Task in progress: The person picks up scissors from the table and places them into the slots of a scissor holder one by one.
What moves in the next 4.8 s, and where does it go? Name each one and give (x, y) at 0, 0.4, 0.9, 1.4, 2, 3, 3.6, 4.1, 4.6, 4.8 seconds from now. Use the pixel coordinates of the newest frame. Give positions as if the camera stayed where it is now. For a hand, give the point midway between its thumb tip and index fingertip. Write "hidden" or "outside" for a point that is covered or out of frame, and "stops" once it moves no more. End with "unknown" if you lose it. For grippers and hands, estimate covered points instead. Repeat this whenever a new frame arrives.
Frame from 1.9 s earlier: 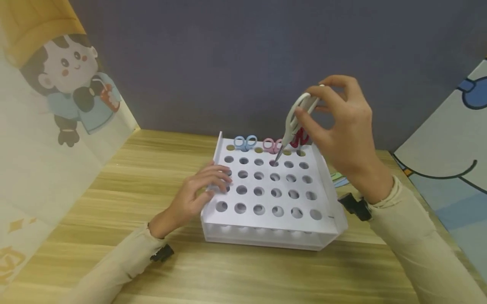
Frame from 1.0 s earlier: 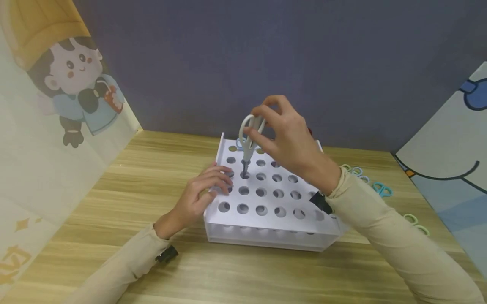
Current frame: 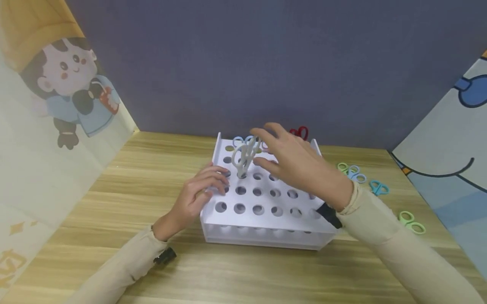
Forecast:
teal scissors: (377, 189) (377, 189) (377, 189) (377, 189) (377, 189) (375, 188) (375, 190) (374, 193) (373, 187) (372, 179)
right hand: (254, 146) (288, 135) (343, 140) (369, 144) (380, 163) (380, 185) (382, 188) (379, 189) (376, 177) (376, 171)

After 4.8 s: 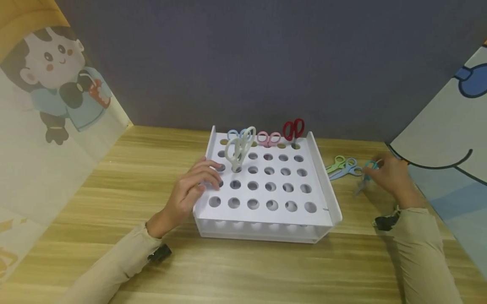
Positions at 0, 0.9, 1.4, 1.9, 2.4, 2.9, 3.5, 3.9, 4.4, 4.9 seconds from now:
teal scissors: (368, 175) (370, 149) (366, 143) (355, 141) (330, 137) (300, 139) (276, 144) (268, 169) (271, 166) (265, 165)
right hand: (373, 165) (380, 138) (380, 131) (372, 127) (346, 125) (311, 127) (281, 137) (270, 165) (269, 164) (266, 160)

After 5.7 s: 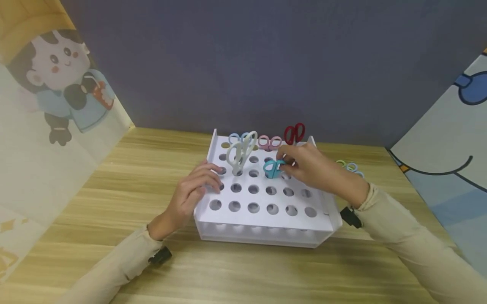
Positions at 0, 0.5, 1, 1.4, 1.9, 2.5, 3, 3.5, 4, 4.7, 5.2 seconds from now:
right hand: (281, 166) (279, 169) (314, 153) (334, 150) (353, 151) (357, 162) (358, 169) (360, 178) (365, 179) (367, 167) (366, 156)

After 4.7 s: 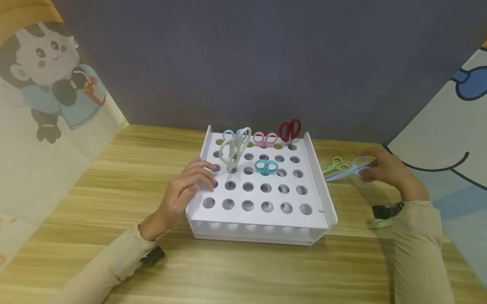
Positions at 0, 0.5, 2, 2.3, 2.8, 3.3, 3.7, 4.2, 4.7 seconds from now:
light blue scissors: (352, 170) (349, 164) (355, 139) (357, 134) (328, 145) (302, 161) (299, 168) stops
right hand: (363, 164) (363, 153) (372, 124) (376, 117) (344, 131) (306, 155) (299, 165) (310, 153) (327, 145)

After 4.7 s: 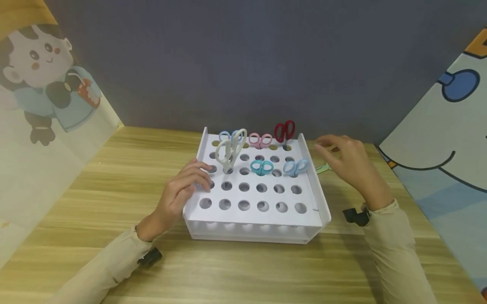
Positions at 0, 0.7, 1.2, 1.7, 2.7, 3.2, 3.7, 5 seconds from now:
light green scissors: (323, 168) (323, 168) (323, 168) (327, 172) (336, 179) (333, 174) (334, 164) (327, 138)
right hand: (320, 145) (323, 150) (333, 167) (337, 172) (345, 180) (339, 177) (341, 162) (342, 128)

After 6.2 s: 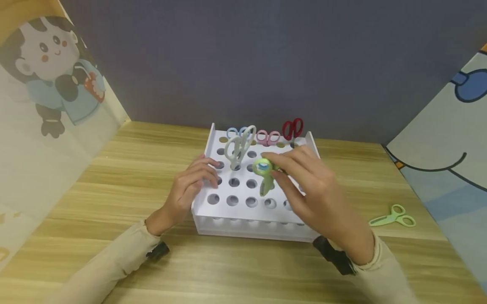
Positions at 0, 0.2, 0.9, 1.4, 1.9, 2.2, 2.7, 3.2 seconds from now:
light green scissors: (266, 175) (253, 180) (227, 190) (228, 195) (232, 196) stops
right hand: (271, 168) (257, 174) (228, 187) (230, 197) (240, 194) (253, 183) (276, 168) (307, 167)

